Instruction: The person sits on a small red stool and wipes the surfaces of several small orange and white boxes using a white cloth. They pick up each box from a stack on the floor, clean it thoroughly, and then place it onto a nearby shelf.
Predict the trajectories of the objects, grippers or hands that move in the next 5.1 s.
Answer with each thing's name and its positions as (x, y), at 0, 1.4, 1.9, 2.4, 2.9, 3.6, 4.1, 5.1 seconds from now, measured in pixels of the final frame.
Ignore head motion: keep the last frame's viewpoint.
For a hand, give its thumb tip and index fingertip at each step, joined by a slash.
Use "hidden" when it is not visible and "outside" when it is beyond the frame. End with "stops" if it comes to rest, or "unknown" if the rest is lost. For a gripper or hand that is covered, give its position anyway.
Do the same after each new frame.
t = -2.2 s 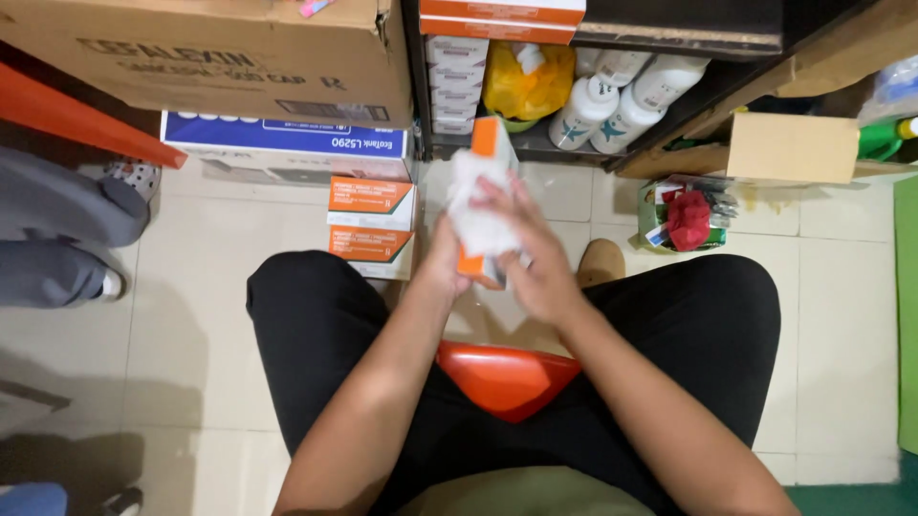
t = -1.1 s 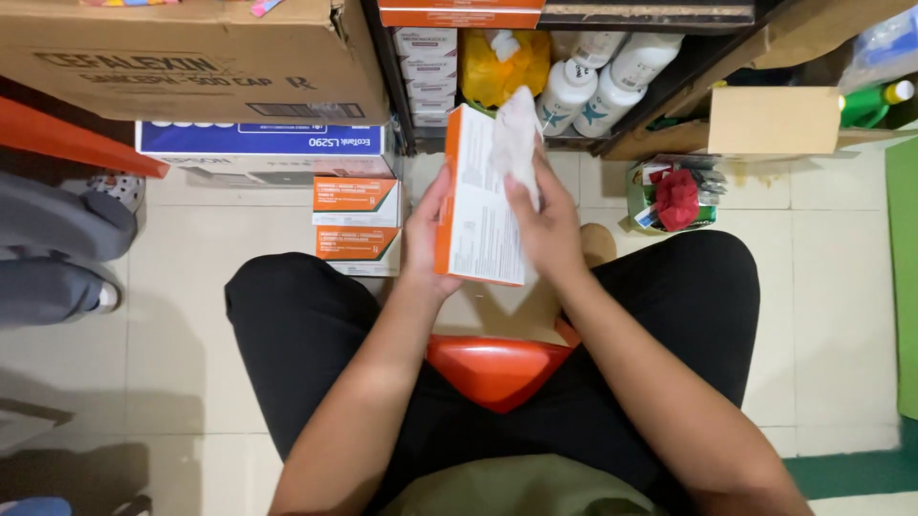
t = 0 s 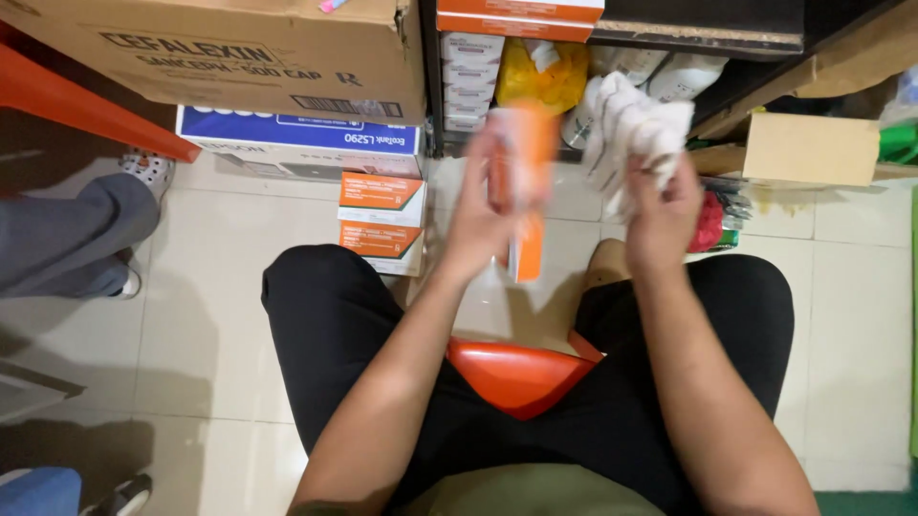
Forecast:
white cloth: (634, 132) (810, 18) outside stops
orange and white box: (522, 189) (540, 185) (520, 178) outside outside hidden hidden outside
orange and white box: (379, 245) (379, 245) (379, 245) (379, 245) (379, 245) (379, 245) (392, 247) (593, 201)
left hand: (541, 194)/(488, 128) (556, 242)/(566, 160) (544, 233)/(560, 156) (516, 156)/(459, 88) (521, 192)/(491, 131) (302, 219)/(300, 203) (357, 260)/(354, 256) (553, 226)/(537, 205)
right hand: (627, 176)/(639, 147) (801, 42)/(809, 16) (592, 176)/(592, 152) (701, 24)/outside outside (458, 227)/(469, 212) (404, 263)/(434, 254) (731, 202)/(768, 145)

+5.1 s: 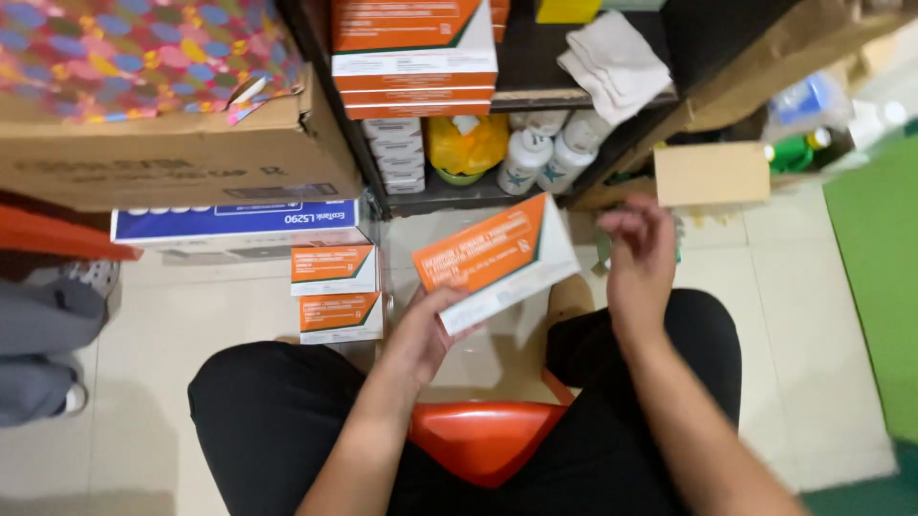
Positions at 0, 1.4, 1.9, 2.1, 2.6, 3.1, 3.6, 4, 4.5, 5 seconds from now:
white cloth: (615, 64) (489, 236) (451, 287) (525, 203) (550, 226) (479, 267) (511, 213) (507, 200) (511, 207) (421, 290)
orange and white box: (496, 264) (451, 297) (463, 254) (482, 282) (477, 252) (441, 264) (474, 298) (462, 284) (457, 273) (419, 275)
left hand: (466, 293)/(454, 271) (423, 270)/(463, 257) (412, 260)/(445, 252) (442, 269)/(473, 264) (406, 262)/(448, 245) (440, 257)/(409, 231) (446, 264)/(491, 268) (425, 264)/(468, 265) (403, 248)/(447, 243) (345, 243)/(414, 235)
right hand: (614, 246)/(626, 196) (462, 264)/(485, 215) (442, 295)/(443, 244) (497, 232)/(512, 198) (547, 225)/(538, 214) (462, 289)/(476, 260) (488, 259)/(505, 217) (475, 238)/(503, 207) (482, 234)/(499, 217) (426, 319)/(419, 267)

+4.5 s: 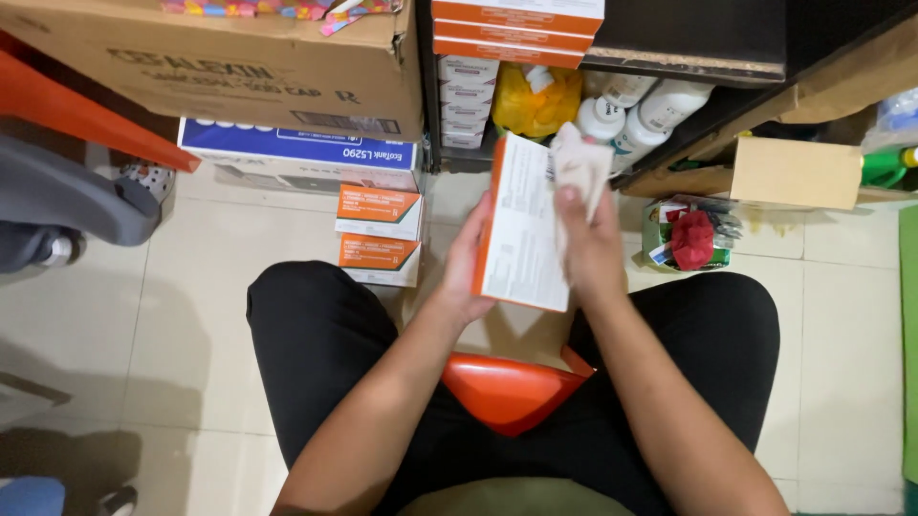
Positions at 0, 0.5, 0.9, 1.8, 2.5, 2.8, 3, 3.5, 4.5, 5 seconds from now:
white cloth: (579, 169) (483, 236) (618, 194) (595, 207) (695, 42) stops
orange and white box: (524, 222) (487, 219) (451, 182) (489, 202) (518, 197) (556, 137) (591, 3) hidden hidden hidden
orange and white box: (379, 211) (379, 211) (379, 211) (379, 211) (379, 211) (379, 211) (379, 211) (379, 211) (379, 211) (404, 225)
left hand: (469, 191)/(510, 194) (411, 178)/(477, 182) (434, 174)/(429, 169) (524, 220)/(478, 149) (528, 248)/(529, 172) (546, 204)/(583, 114) (557, 87)/outside unknown
right hand: (554, 188)/(570, 175) (491, 260)/(493, 207) (596, 209)/(611, 187) (633, 188)/(611, 187) (589, 158)/(586, 143) (660, 134)/(635, 118) (650, 125)/(672, 71) (592, 147)/(597, 128) (412, 260)/(431, 244) (451, 251)/(452, 257)

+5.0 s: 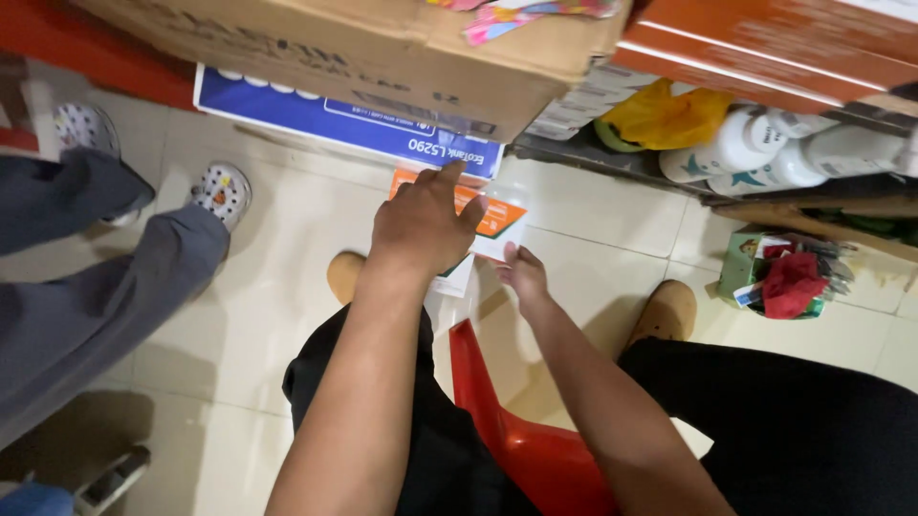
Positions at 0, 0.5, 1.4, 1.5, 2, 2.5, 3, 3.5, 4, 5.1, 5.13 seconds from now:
white cloth: outside outside (690, 290) (644, 315) (658, 335) (613, 322) (749, 243) (639, 305) (653, 293) (632, 298) (643, 303)
orange and white box: (466, 212) (593, 256) (690, 253) (705, 254) (671, 258) (615, 243) (640, 230) (609, 234) (620, 270) (499, 220) (508, 220)
left hand: (477, 203)/(453, 172) (633, 260)/(609, 244) (647, 262)/(691, 264) (650, 284)/(691, 287) (637, 276)/(678, 278) (604, 275)/(637, 248) (717, 281)/(621, 212) (611, 245)/(627, 238) (638, 265)/(665, 269) (464, 214)/(517, 195) (462, 214)/(515, 192)
right hand: (512, 245)/(510, 247) (681, 223)/(666, 226) (731, 377)/(791, 348) (680, 402)/(710, 366) (689, 448)/(771, 368) (657, 417)/(695, 345) (770, 308)/(772, 259) (707, 399)/(696, 307) (702, 385)/(738, 292) (710, 364)/(674, 317) (741, 389)/(701, 310)

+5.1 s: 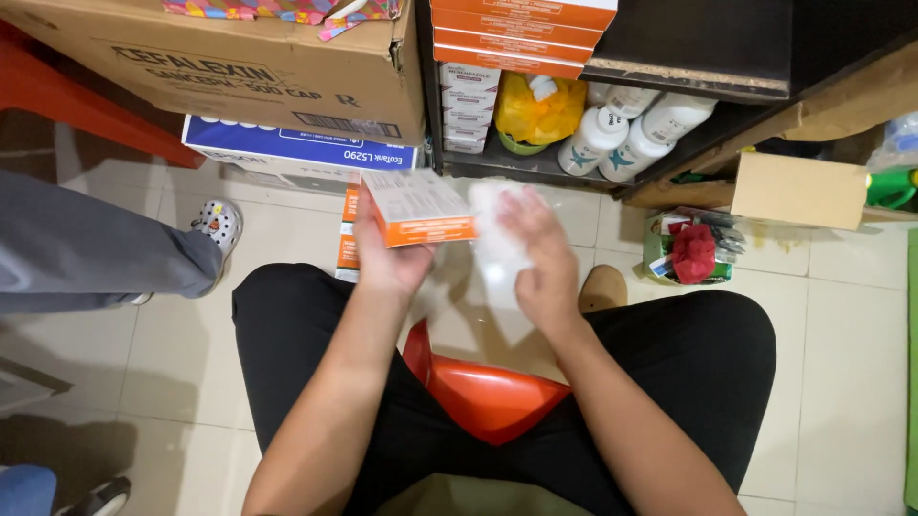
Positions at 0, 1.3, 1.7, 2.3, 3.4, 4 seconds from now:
white cloth: (496, 236) (614, 203) (764, 23) (760, 48) (760, 48) hidden
orange and white box: (419, 208) (500, 217) (506, 210) (533, 122) hidden hidden
orange and white box: (350, 257) (350, 257) (350, 257) (350, 257) (350, 257) (387, 259)
left hand: (359, 183)/(400, 170) (532, 246)/(520, 171) (535, 255)/(536, 187) (556, 195)/(618, 109) (394, 223)/(378, 202) (382, 267)/(348, 260)
right hand: (530, 258)/(503, 214) (627, 202)/(631, 184) (724, 61)/(781, 27) (611, 148)/(641, 108) (478, 241)/(489, 217) (401, 299)/(421, 276)

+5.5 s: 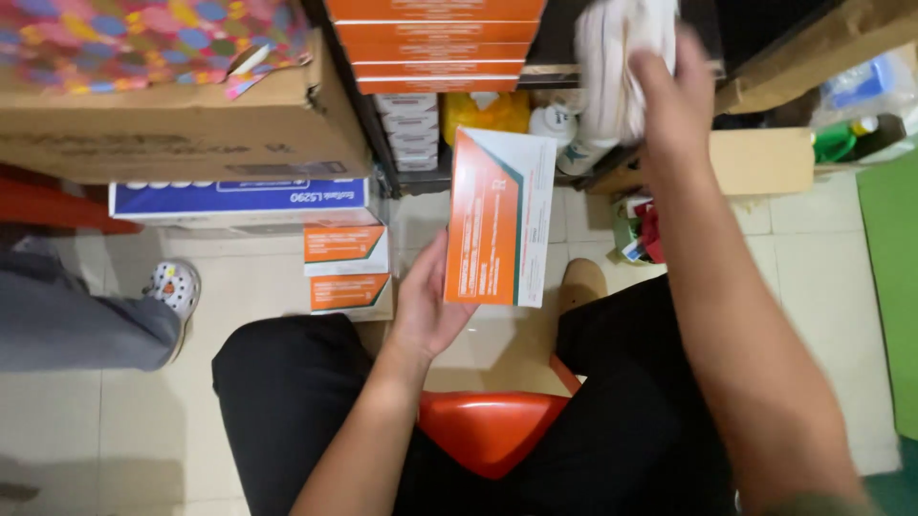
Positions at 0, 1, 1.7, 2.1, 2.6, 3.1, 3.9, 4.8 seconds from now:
white cloth: (625, 64) (461, 241) (531, 187) (500, 214) (508, 226) (482, 222) (521, 194) (550, 196)
orange and white box: (501, 218) (478, 284) (537, 304) (490, 263) (476, 240) (490, 288) (459, 287) (350, 285)
left hand: (439, 239)/(480, 225) (442, 238)/(484, 237) (445, 228)/(490, 216) (387, 218)/(441, 200) (435, 209)/(413, 170) (421, 222)/(465, 220) (408, 208)/(462, 204) (357, 212)/(387, 195)
right hand: (641, 60)/(646, 30) (474, 284)/(464, 213) (515, 221)/(533, 167) (499, 236)/(494, 186) (502, 246)/(505, 216) (471, 266)/(462, 220) (495, 227)/(513, 203) (555, 207)/(560, 191)

